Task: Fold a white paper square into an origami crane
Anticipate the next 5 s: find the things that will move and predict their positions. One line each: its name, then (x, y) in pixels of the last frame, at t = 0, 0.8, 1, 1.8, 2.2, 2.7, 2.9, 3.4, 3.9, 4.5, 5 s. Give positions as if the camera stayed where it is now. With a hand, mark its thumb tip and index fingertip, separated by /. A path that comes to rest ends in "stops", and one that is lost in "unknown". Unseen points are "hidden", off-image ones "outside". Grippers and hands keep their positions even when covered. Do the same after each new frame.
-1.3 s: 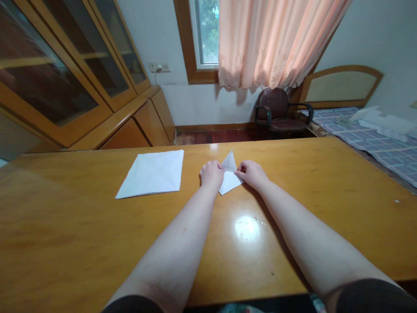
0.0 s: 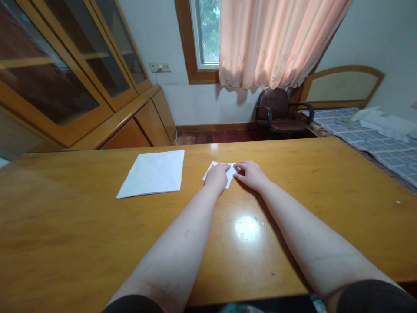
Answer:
left hand: (227, 171)/(232, 167) (234, 175)/(234, 167) (234, 175)/(234, 167) (235, 176)/(235, 168) (236, 177)/(237, 169) (236, 177)/(235, 166) (235, 176)/(236, 167) (236, 176)/(237, 169) (235, 175)/(236, 167) stops
right hand: (234, 175)/(233, 168) (240, 168)/(244, 164) (242, 167)/(245, 164) (251, 164)/(252, 164) (250, 162)/(251, 163) (253, 164)/(251, 163) (247, 163)/(250, 163) (250, 164)/(252, 159) (239, 168)/(237, 161) (231, 175)/(234, 163) (238, 169)/(244, 160)

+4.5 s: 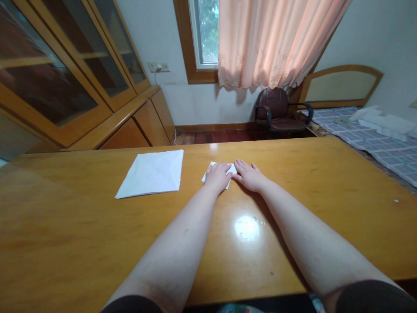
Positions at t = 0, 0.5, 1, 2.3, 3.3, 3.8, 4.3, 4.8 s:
left hand: (231, 173)/(232, 167) (232, 173)/(232, 166) (231, 173)/(232, 166) (232, 173)/(231, 166) (220, 166)/(220, 165) (224, 170)/(221, 167) (228, 171)/(228, 170) (230, 170)/(230, 169)
right hand: (230, 174)/(233, 162) (237, 169)/(243, 160) (232, 173)/(232, 163) (236, 169)/(236, 163) (235, 171)/(235, 173) (236, 171)/(237, 165) (238, 166)/(240, 159) (239, 166)/(241, 168)

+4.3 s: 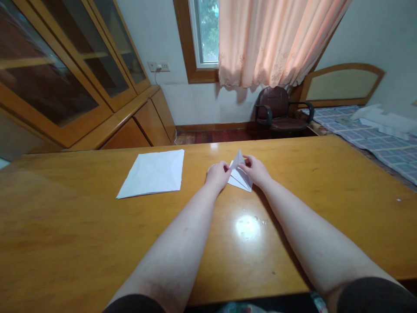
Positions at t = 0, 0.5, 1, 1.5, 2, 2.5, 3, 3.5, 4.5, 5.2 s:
partly folded white paper crane: (239, 173) (238, 173) (239, 171) (234, 167) (237, 164) (233, 162) (238, 169) (237, 170) (236, 165) (236, 165)
left hand: (229, 170)/(229, 169) (231, 169)/(231, 169) (231, 166)/(230, 166) (226, 166)/(223, 163) (235, 165)/(233, 160) (236, 164)/(240, 163) (233, 170)/(234, 163) (230, 173)/(232, 163) (245, 184)/(247, 176) (241, 180)/(246, 175)
right hand: (239, 165)/(241, 158) (240, 165)/(242, 168) (239, 165)/(241, 162) (239, 165)/(241, 159) (243, 161)/(241, 155) (236, 167)/(235, 162) (238, 167)/(240, 163) stops

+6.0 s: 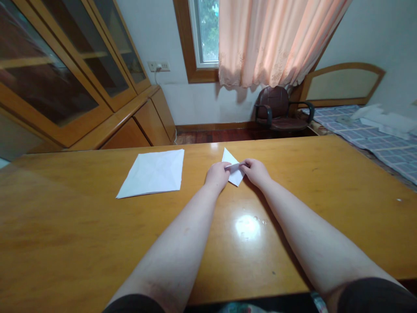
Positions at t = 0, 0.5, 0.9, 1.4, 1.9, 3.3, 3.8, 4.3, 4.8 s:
left hand: (228, 170)/(233, 167) (229, 170)/(233, 169) (234, 168)/(230, 173) (241, 173)/(243, 170) (244, 177)/(242, 168) (239, 176)/(237, 169) (237, 174)/(234, 168) (233, 169)/(229, 166) (233, 171)/(231, 163)
right hand: (241, 166)/(240, 168) (242, 166)/(240, 167) (243, 165)/(243, 167) (245, 164)/(244, 164) (245, 164)/(243, 163) (239, 171)/(244, 154) (239, 163)/(241, 165) (232, 176)/(237, 175) (234, 172)/(241, 175)

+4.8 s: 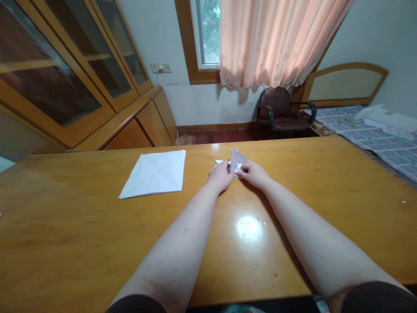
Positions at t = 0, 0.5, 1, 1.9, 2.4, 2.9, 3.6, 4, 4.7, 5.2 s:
partly folded white paper crane: (236, 164) (234, 165) (233, 165) (229, 164) (231, 166) (231, 166) (231, 166) (231, 165) (237, 173) (240, 174)
left hand: (234, 172)/(232, 164) (233, 174)/(232, 166) (230, 172)/(231, 169) (220, 169)/(221, 165) (224, 170)/(223, 168) (222, 169)/(221, 167) (220, 169)/(220, 167) (221, 169)/(222, 167) (233, 171)/(229, 172) (236, 176)/(232, 173)
right hand: (236, 173)/(242, 176) (236, 175)/(239, 174) (235, 177)/(235, 170) (240, 168)/(240, 171) (239, 174)/(239, 173) (242, 176)/(239, 173) (249, 180)/(243, 175) (246, 164)/(246, 161) (242, 170)/(244, 170) (243, 168)/(248, 171)

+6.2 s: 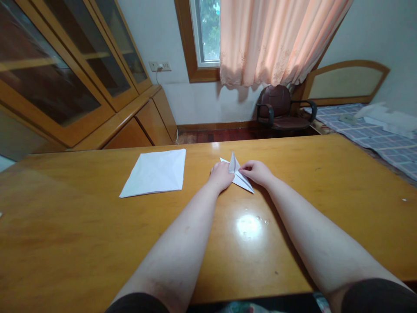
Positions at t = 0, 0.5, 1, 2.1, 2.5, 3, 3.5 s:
partly folded white paper crane: (237, 174) (235, 174) (233, 173) (231, 173) (241, 162) (244, 158) (245, 158)
right hand: (241, 171)/(240, 172) (238, 174)/(237, 173) (235, 183)/(237, 173) (236, 174)/(238, 171) (249, 163)/(252, 167) (241, 172)/(236, 172) (239, 172)/(237, 173)

